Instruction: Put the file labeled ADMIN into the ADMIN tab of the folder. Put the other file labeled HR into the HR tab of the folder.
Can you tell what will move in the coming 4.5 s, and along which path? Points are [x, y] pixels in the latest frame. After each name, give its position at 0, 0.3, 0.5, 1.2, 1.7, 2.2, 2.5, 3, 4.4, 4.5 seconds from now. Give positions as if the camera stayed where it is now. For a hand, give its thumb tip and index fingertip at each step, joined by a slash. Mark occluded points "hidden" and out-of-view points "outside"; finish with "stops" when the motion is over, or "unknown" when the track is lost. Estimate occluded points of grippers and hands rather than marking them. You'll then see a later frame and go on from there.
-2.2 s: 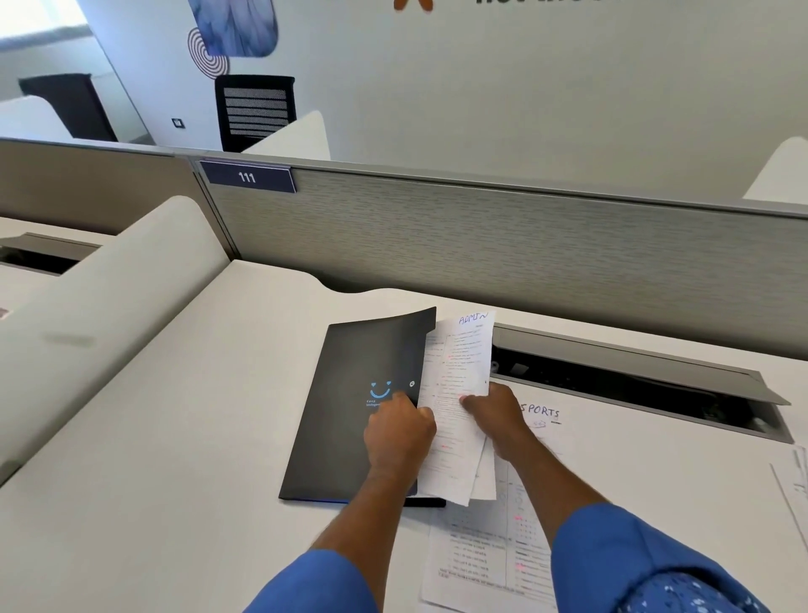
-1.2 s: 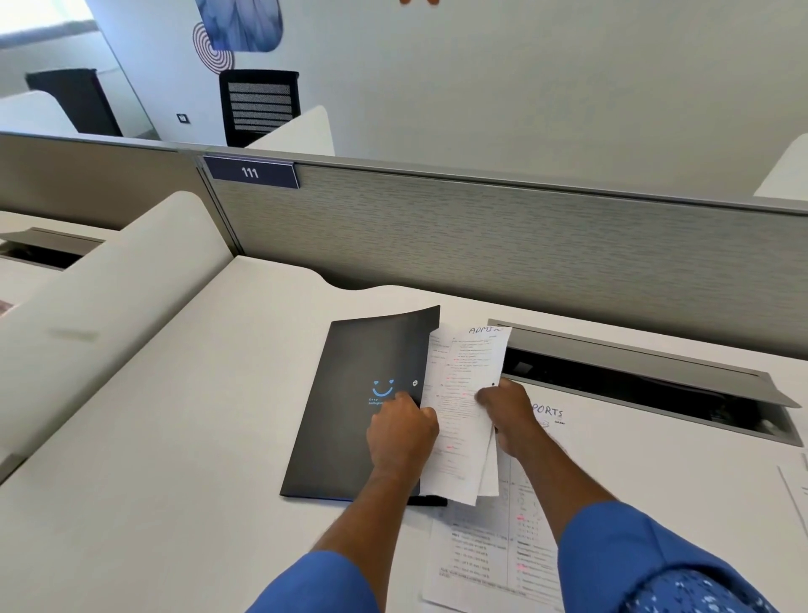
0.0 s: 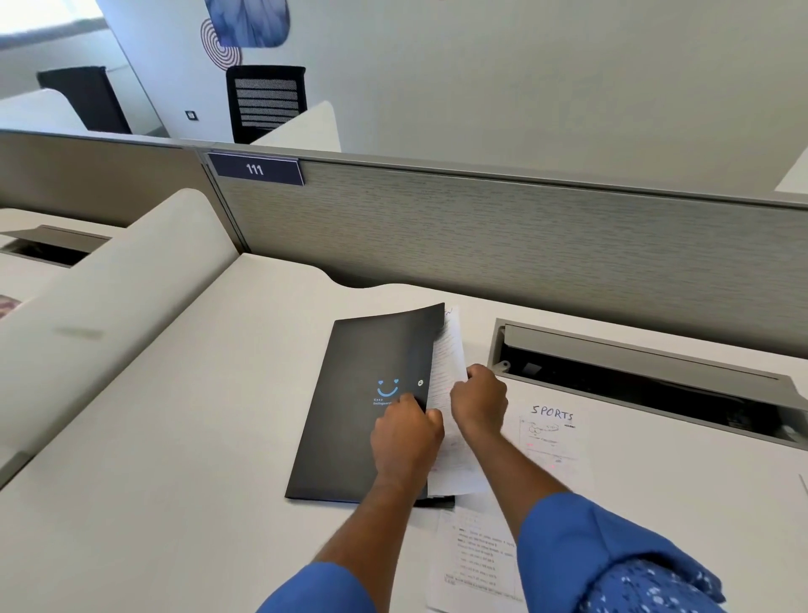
left hand: [428, 407]/[421, 410] [429, 406]/[422, 411] [427, 404]/[419, 410] [433, 404]/[425, 414] [445, 409]/[423, 404] [615, 433]/[574, 400] [784, 509]/[730, 465] outside outside outside
right hand: [471, 389]/[464, 391] [464, 401]/[462, 401] [444, 394]/[446, 399] [440, 396]/[431, 383] [474, 392]/[466, 396] [634, 450]/[653, 435] [806, 529]/outside outside outside outside

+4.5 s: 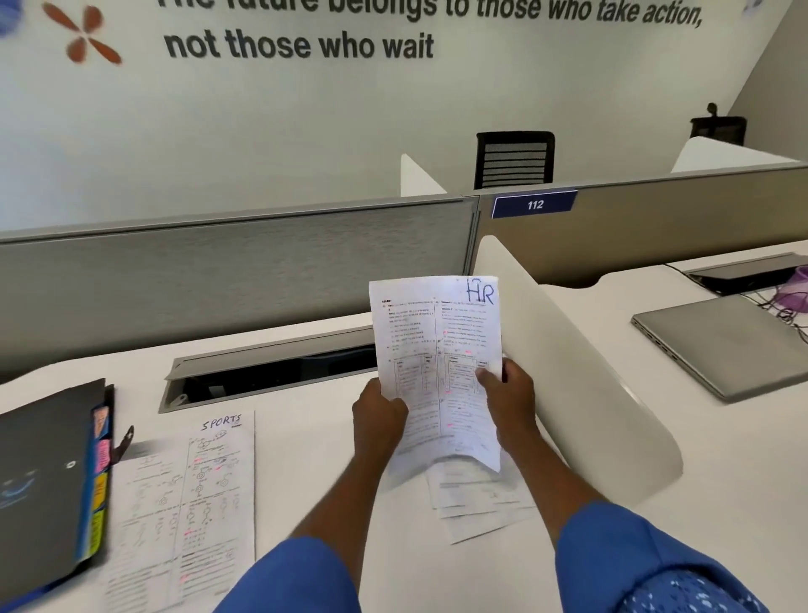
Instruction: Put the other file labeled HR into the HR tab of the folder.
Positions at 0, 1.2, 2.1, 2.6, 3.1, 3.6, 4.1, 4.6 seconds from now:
black folder with smiley and colored tabs: [35, 490] [35, 490] [35, 490] [35, 490] [35, 490] [35, 490] [35, 490] [4, 528]
paper file labeled HR: [438, 375] [286, 425] [252, 447] [251, 443] [257, 446] [256, 447] [255, 447] [251, 454]
left hand: [395, 404]/[398, 392] [179, 466]/[186, 452] [73, 480]/[53, 479] [90, 468]/[60, 473] [91, 469]/[67, 471] [89, 466]/[68, 470] [84, 467]/[72, 464] [74, 470]/[76, 466]
right hand: [479, 375]/[478, 377] [293, 431]/[281, 426] [223, 446]/[217, 440] [220, 436]/[214, 427] [224, 436]/[218, 430] stops

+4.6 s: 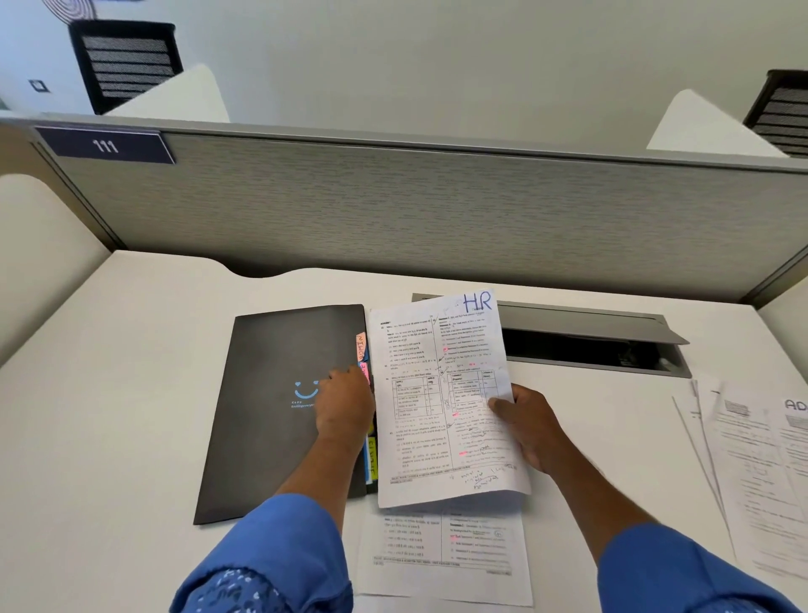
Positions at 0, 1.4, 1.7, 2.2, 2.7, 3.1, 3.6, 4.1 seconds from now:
black folder with smiley and colored tabs: [289, 408] [281, 397] [280, 395] [282, 397] [284, 399] [283, 400] [282, 400] [287, 405]
paper file labeled HR: [444, 398] [402, 381] [386, 373] [367, 378] [362, 387] [356, 381] hidden hidden
paper file labeled SPORTS: [444, 543] [444, 543] [444, 543] [444, 543] [444, 543] [444, 543] [444, 543] [445, 475]
left hand: [356, 383]/[351, 378] [345, 366]/[337, 348] [342, 365]/[327, 334] [348, 373]/[328, 342] [346, 375]/[343, 361] [347, 376]/[342, 358] [348, 380]/[343, 363] [402, 391]/[397, 367]
right hand: [489, 404]/[481, 393] [450, 382]/[440, 374] [425, 374]/[413, 364] [370, 379]/[368, 375] [372, 400]/[363, 403] [364, 392]/[361, 392] [369, 397]/[356, 392] [451, 400]/[459, 389]

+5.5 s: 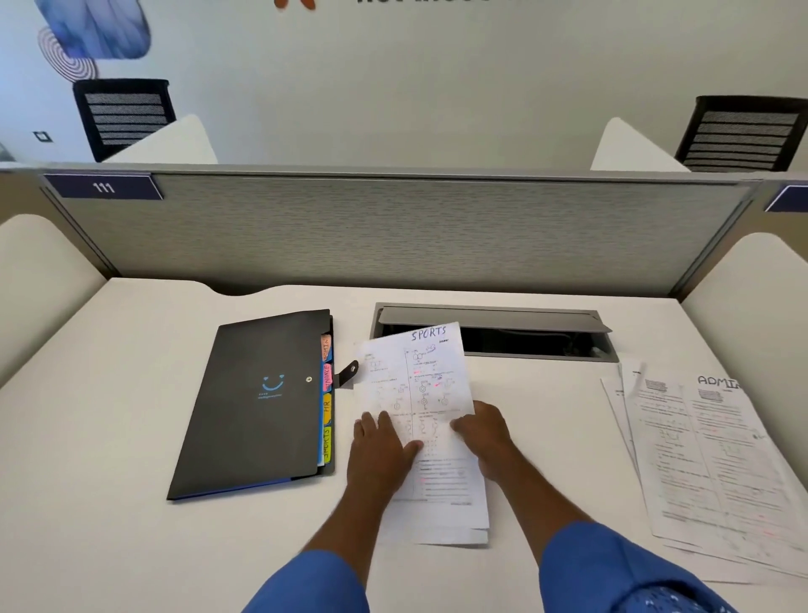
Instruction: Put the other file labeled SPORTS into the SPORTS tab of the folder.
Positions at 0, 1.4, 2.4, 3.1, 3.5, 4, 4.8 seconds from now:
paper file labeled SPORTS: [419, 430] [441, 356] [388, 388] [382, 384] [379, 382] [387, 379] [384, 371]
left hand: [419, 436]/[378, 407] [380, 367]/[383, 354] [331, 417]/[320, 414] [315, 413]/[319, 416] [316, 413]/[322, 415] [325, 414]/[335, 402] [320, 407]/[312, 385]
right hand: [457, 429]/[446, 416] [480, 369]/[472, 354] [443, 420]/[436, 402] [437, 415]/[432, 398] [434, 413]/[428, 397] [440, 412]/[433, 396] [434, 405]/[427, 389]

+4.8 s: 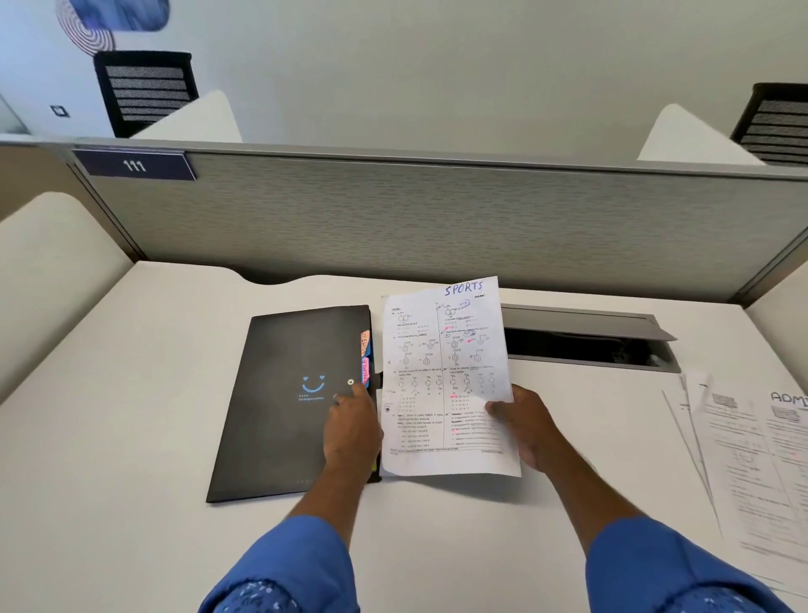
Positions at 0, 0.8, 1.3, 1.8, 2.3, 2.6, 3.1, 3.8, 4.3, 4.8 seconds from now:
black folder with smiley and colored tabs: [299, 401] [292, 394] [291, 393] [291, 394] [293, 395] [295, 395] [299, 396] [312, 394] [315, 395] [322, 397]
paper file labeled SPORTS: [446, 380] [415, 363] [414, 364] [397, 367] [384, 378] [384, 376] [379, 384] [377, 377] [378, 380] [381, 388]
left hand: [362, 411]/[353, 386] [356, 394]/[345, 394] [346, 395]/[345, 391] [343, 401]/[345, 398] [346, 402]/[346, 401] [348, 401]/[347, 400] [349, 400]/[349, 397] [367, 387]/[363, 385] [368, 393]/[366, 385] [380, 387]/[376, 384]
right hand: [485, 414]/[477, 396] [461, 391]/[446, 374] [462, 393]/[446, 376] [440, 394]/[425, 379] [413, 405]/[396, 388] [409, 403]/[395, 388] [395, 390]/[387, 378] [375, 385]/[369, 382] [389, 382]/[382, 371] [389, 382]/[383, 364]

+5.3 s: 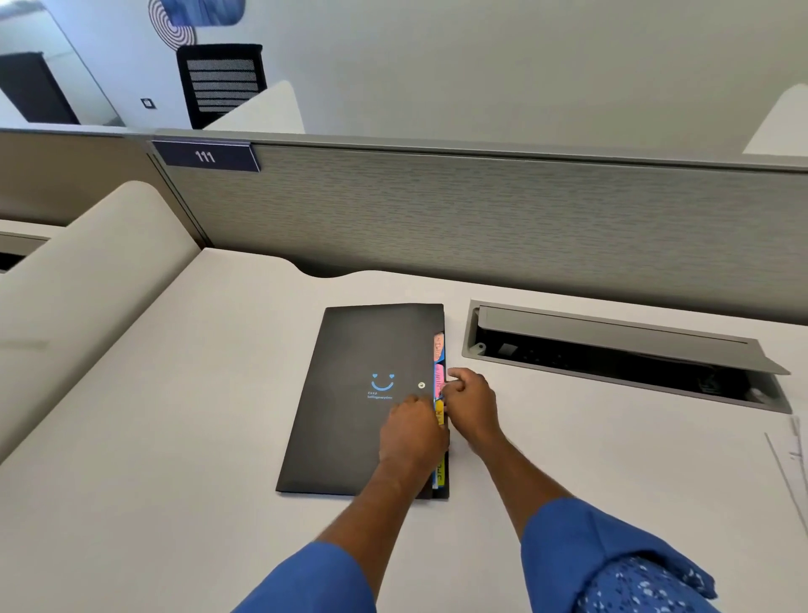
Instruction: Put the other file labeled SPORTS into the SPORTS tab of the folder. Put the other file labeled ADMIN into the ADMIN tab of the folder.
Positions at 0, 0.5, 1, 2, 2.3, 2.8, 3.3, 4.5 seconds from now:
left hand: [440, 416]/[431, 408] [519, 386]/[490, 350] [736, 438]/[691, 383] outside outside outside/[795, 478] outside [679, 417]/[677, 397]
right hand: [455, 388]/[447, 375] [537, 390]/[549, 376] [771, 457]/[789, 441] outside outside outside outside [799, 467]/[781, 440]

